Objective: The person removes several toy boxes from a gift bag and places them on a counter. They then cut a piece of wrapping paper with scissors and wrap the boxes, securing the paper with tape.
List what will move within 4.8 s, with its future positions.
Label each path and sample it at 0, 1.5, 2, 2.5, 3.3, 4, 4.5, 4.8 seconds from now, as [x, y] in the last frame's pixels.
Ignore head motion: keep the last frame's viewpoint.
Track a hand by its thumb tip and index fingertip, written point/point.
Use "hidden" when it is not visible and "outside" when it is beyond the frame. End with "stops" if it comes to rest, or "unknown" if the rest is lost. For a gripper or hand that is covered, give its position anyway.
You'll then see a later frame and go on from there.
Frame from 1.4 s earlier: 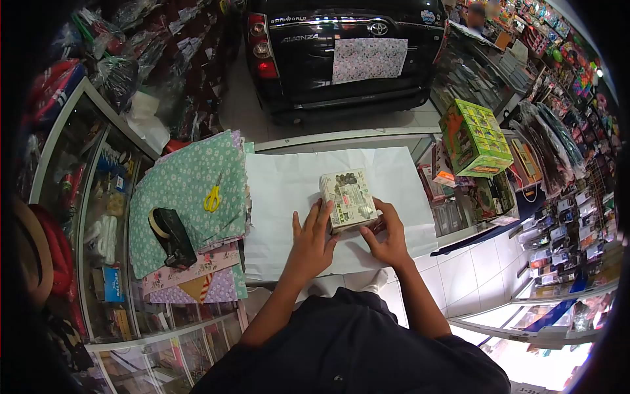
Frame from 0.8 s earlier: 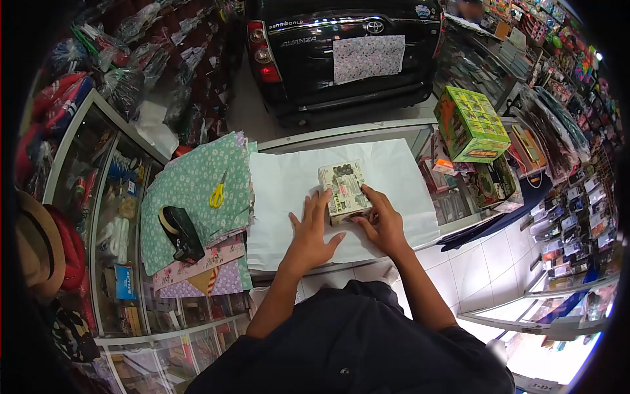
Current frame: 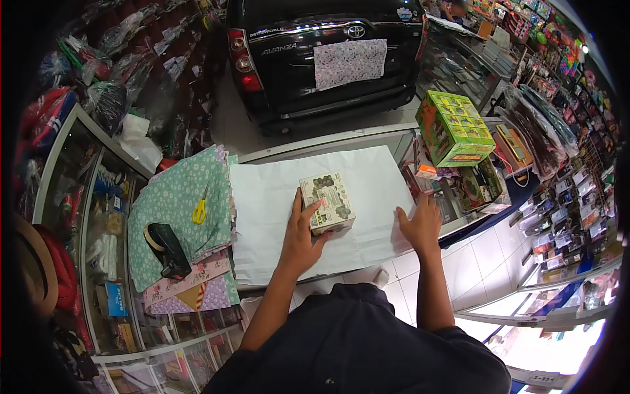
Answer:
small cream printed toy box: [327, 203] [304, 213] hidden hidden hidden hidden hidden hidden
left hand: [331, 234]/[319, 201] [311, 229]/[302, 195] [324, 175]/[291, 166] [315, 167]/[306, 177] [308, 169]/[309, 165] [311, 168]/[309, 166] [316, 237]/[306, 186] [313, 230]/[313, 198]
right hand: [401, 211]/[422, 192] [330, 243]/[326, 222] [330, 256]/[324, 223] [332, 278]/[325, 227] [344, 264]/[322, 241] [335, 239]/[326, 214] [348, 231]/[328, 213] [352, 230]/[332, 210]

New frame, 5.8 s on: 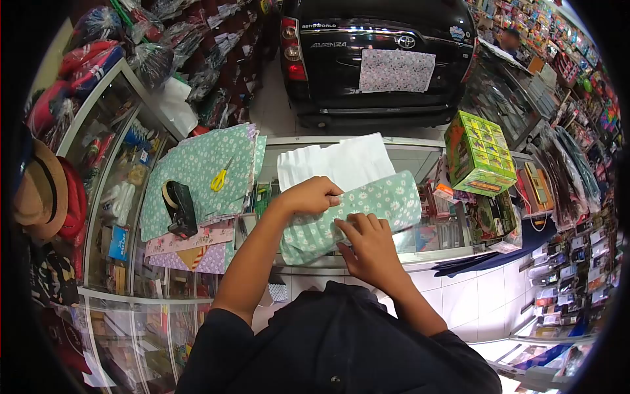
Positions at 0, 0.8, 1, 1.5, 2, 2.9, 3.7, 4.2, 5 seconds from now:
green daisy wrapping paper sheet with white back: [345, 205] [335, 220] [335, 220] [332, 218] [340, 213] [341, 213] [343, 223] [341, 237] [342, 203]
left hand: [335, 205]/[343, 200] [322, 219]/[328, 210] [326, 215]/[329, 207] [326, 214]/[327, 208] [322, 226]/[331, 213] [319, 216]/[322, 205] [329, 218]/[331, 206] [323, 232]/[323, 219] [320, 203]/[317, 194]
right hand: [345, 250]/[339, 221] [340, 255]/[351, 211] [340, 255]/[356, 208] [352, 224]/[358, 205] [348, 223]/[361, 208] [362, 215]/[369, 208] [366, 212]/[360, 205] [357, 216]/[349, 209] [381, 204]/[385, 206]

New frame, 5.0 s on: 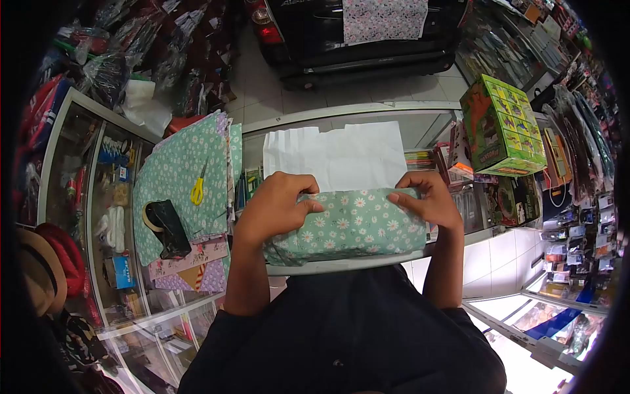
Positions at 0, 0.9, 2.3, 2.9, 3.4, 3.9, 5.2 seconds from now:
green daisy wrapping paper sheet with white back: [343, 204] [337, 204] [321, 204] [333, 200] [332, 195] [330, 191] [347, 207]
left hand: [316, 208]/[311, 196] [335, 205]/[326, 195] [255, 239]/[233, 226] [322, 220]/[323, 197] [326, 145]/[327, 110] [318, 142]/[312, 132] [326, 247]/[335, 195]
right hand: [390, 198]/[395, 199] [380, 196]/[382, 174] [339, 248]/[318, 204] [345, 243]/[345, 183] [350, 238]/[344, 184] [350, 239]/[345, 185] [415, 179]/[420, 157]

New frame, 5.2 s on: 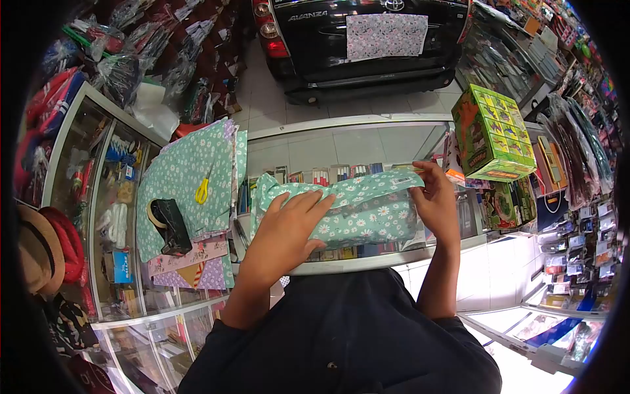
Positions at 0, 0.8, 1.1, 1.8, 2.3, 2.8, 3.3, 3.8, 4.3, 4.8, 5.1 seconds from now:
green daisy wrapping paper sheet with white back: [343, 209] [324, 208] [325, 212] [325, 217] [332, 221] [332, 221] [332, 222] [331, 220] [330, 211] [328, 205] [324, 214]
left hand: [321, 245]/[332, 196] [260, 151]/[265, 123] [265, 180]/[273, 156] [273, 201]/[273, 195] [284, 234]/[282, 221] [276, 236]/[271, 230] [273, 238]/[270, 229] [291, 287]/[289, 276] [340, 251]/[349, 218] [325, 242]/[329, 218] [276, 237]/[291, 211]
right hand: [407, 184]/[413, 164] [335, 244]/[334, 194] [345, 242]/[340, 195] [353, 242]/[348, 195] [362, 243]/[344, 202] [361, 243]/[345, 211] [352, 232]/[342, 209] [346, 205]/[348, 198] [343, 194]/[342, 186] [348, 224]/[341, 206] [343, 238]/[338, 209]

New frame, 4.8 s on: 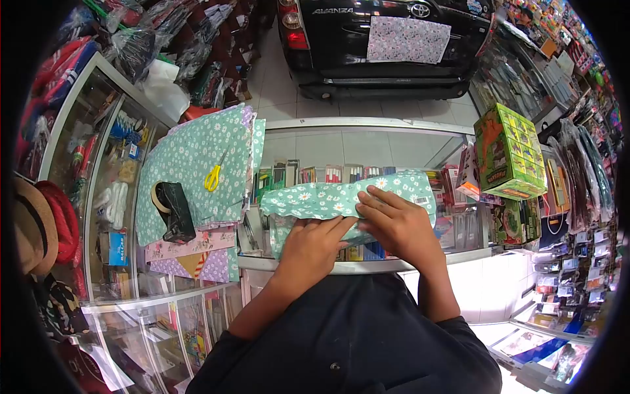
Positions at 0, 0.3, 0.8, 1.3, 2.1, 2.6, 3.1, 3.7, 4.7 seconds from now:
green daisy wrapping paper sheet with white back: [349, 206] [344, 214] [340, 213] [349, 211] [350, 204] [338, 199] [336, 197] [346, 211] [346, 220]
left hand: [343, 243]/[350, 218] [301, 235]/[321, 210] [290, 245]/[294, 221] [348, 242]/[359, 206] [326, 218]/[348, 205] [351, 201]/[333, 202] [346, 196]/[290, 164] [340, 209]/[346, 176] [338, 216]/[335, 200]
right hand: [367, 226]/[364, 207] [361, 240]/[359, 211] [360, 239]/[357, 209] [365, 237]/[364, 210] [401, 202]/[408, 180] [374, 220]/[383, 194] [369, 221]/[380, 201] [372, 217]/[378, 208] [356, 213]/[365, 192]

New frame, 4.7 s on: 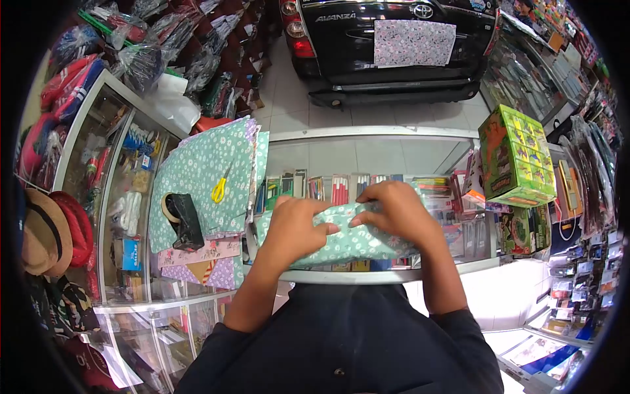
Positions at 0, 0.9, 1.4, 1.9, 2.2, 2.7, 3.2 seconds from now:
green daisy wrapping paper sheet with white back: [345, 231] [348, 233] [359, 231] [356, 223] [338, 200] stops
left hand: [336, 228]/[334, 211] [333, 221]/[338, 205] [350, 213]/[361, 201] [344, 226]/[330, 208] [349, 204]/[321, 183] [327, 223]/[333, 194] [311, 228]/[342, 202]
right hand: [355, 225]/[364, 203] [360, 223]/[371, 206] [382, 234]/[381, 216] [372, 229]/[381, 217] [358, 229]/[359, 223] [353, 222]/[352, 191] [347, 226]/[351, 212]

